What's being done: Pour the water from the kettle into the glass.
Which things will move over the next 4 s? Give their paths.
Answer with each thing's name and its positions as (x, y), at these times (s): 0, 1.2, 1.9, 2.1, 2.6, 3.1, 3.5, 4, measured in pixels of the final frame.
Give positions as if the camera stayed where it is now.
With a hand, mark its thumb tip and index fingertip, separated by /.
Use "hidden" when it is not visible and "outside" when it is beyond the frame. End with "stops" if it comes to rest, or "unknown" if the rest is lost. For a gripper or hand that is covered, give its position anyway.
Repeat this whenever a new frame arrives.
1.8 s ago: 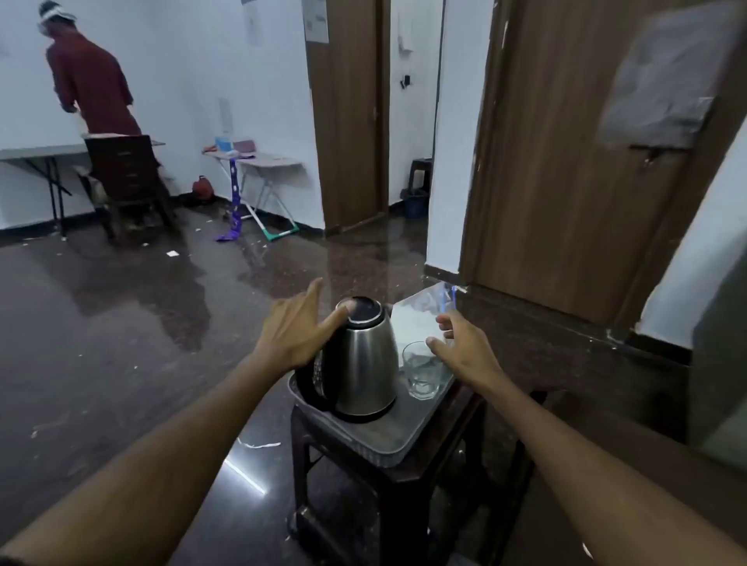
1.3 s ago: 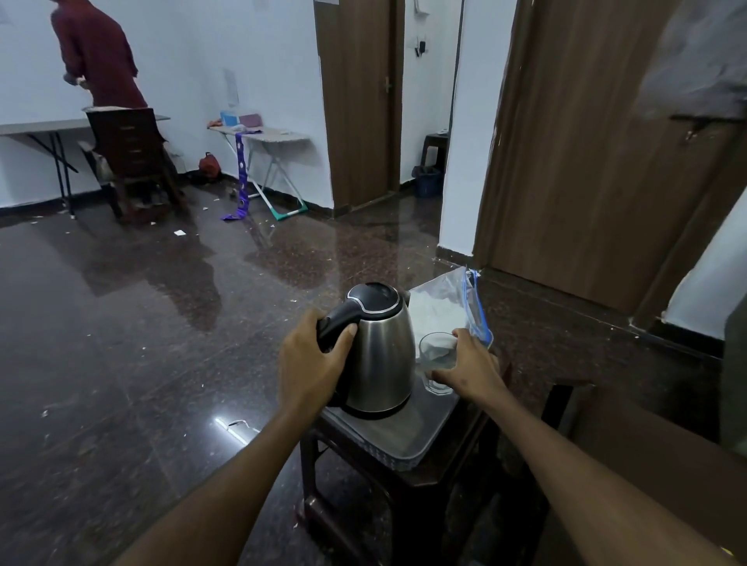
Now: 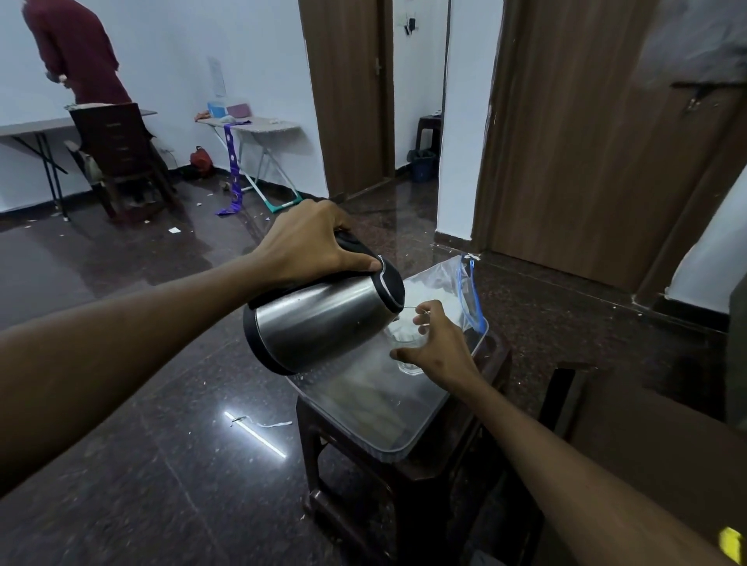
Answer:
steel kettle with black handle: (323, 315) (313, 328) stops
clear drinking glass: (409, 342) (397, 364) stops
left hand: (384, 257)/(344, 258) (388, 288)/(353, 269) (393, 295)/(345, 278) (393, 295)/(347, 279) stops
right hand: (388, 353)/(418, 311) (378, 378)/(409, 337) (378, 385)/(410, 345) stops

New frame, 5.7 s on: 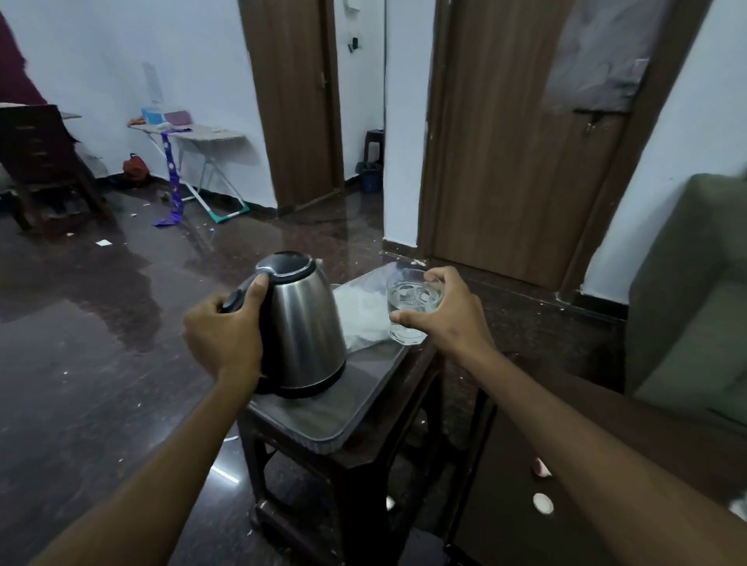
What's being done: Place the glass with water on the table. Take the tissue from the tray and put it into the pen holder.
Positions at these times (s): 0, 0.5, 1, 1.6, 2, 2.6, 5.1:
steel kettle with black handle: (294, 327) hidden hidden hidden hidden hidden (494, 395)
clear drinking glass: (412, 307) hidden hidden outside outside outside hidden

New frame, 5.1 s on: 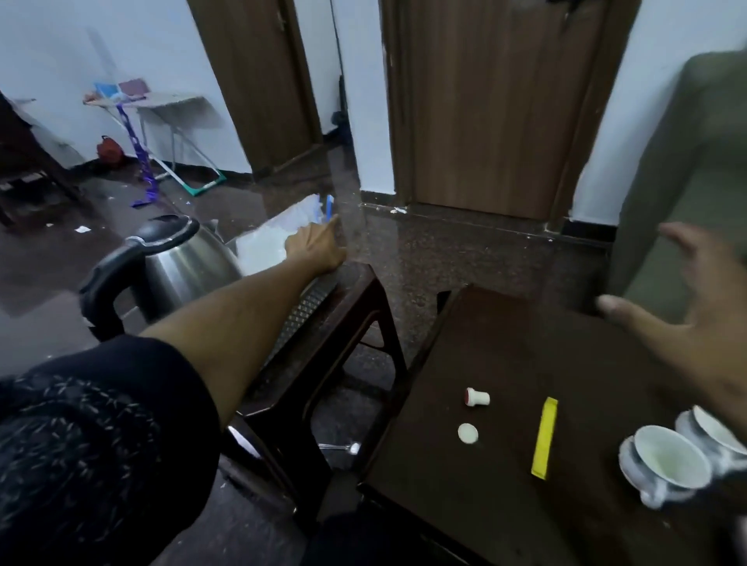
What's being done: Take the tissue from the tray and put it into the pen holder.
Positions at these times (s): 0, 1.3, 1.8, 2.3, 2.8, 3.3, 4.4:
clear zip bag of tissues: hidden (530, 320) (552, 347) (536, 349) (531, 350) (542, 353) (536, 349)

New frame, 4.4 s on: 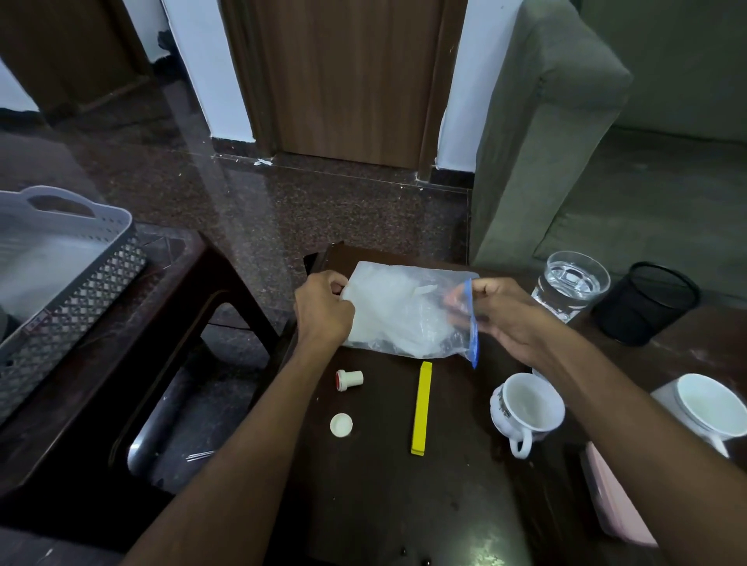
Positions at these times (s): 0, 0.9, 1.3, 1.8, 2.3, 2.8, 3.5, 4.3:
clear zip bag of tissues: (409, 310) (396, 306) (393, 301) (383, 305) (386, 307) (387, 310) (390, 308) (398, 319)
bunch of white tissue: hidden (411, 294) (439, 294) (499, 287) outside (719, 289) (679, 280) (686, 279)
left hand: (337, 305)/(349, 288) (328, 302)/(336, 285) (320, 300)/(327, 281) (310, 300)/(314, 280) (322, 300)/(316, 285) (324, 302)/(317, 292) (325, 297)/(319, 280) (376, 281)/(365, 244)
right hand: (448, 306)/(445, 305) (448, 302)/(442, 298) (458, 295)/(455, 282) (524, 276)/(512, 258) outside outside/(726, 270) (708, 267)/(701, 256) (438, 267)/(438, 240)

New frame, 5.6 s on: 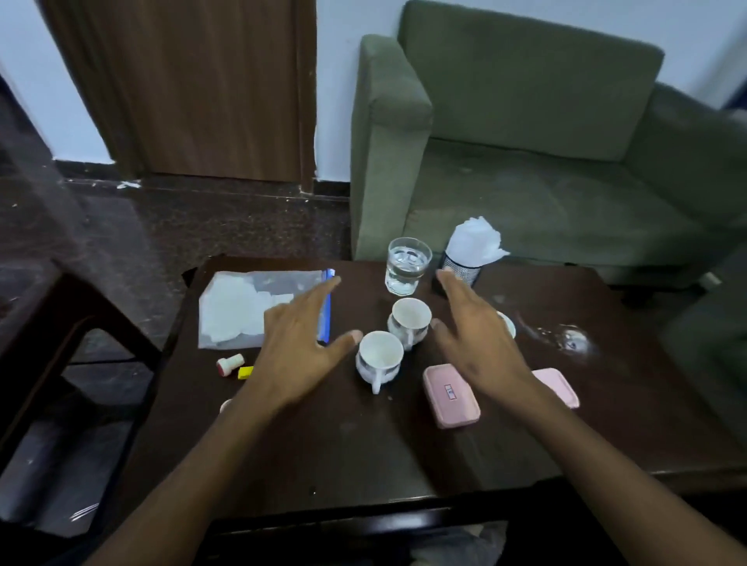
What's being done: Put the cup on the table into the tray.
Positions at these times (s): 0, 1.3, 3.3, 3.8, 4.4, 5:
white teacup: (379, 357) (379, 348) hidden hidden outside outside
white teacup: (410, 321) (410, 318) outside outside outside outside
left hand: (359, 330)/(337, 276) (384, 378)/(383, 334) unknown
right hand: (440, 323)/(444, 273) (398, 340)/(408, 305) outside outside outside outside

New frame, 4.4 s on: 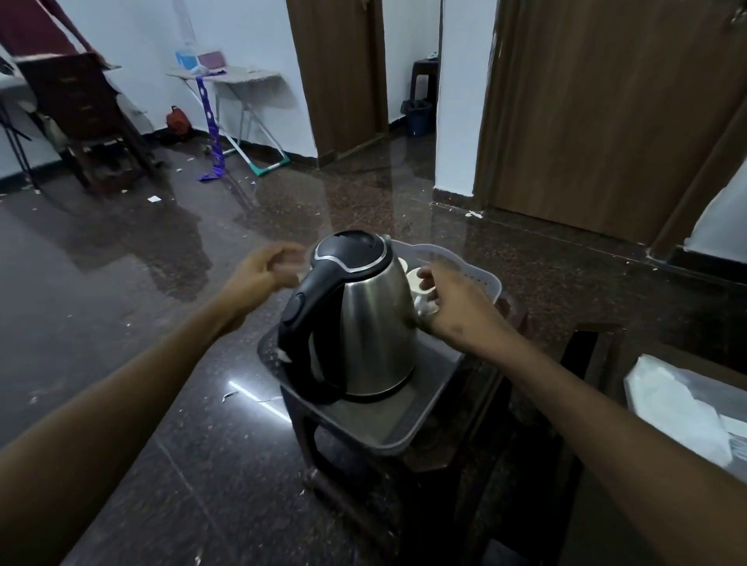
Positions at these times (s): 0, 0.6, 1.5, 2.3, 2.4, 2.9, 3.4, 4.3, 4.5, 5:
steel kettle with black handle: (356, 317) (348, 316) (348, 298) stops
white mug: outside outside outside outside outside outside outside (464, 300) (459, 305) hidden
left hand: (300, 283)/(308, 256) (284, 308)/(310, 314) (239, 264)/(256, 260) outside outside outside unknown
right hand: (417, 309)/(420, 275) (390, 377)/(398, 305) outside outside outside outside outside (457, 312)/(478, 282) (461, 315)/(471, 283) (673, 373)/(707, 313)

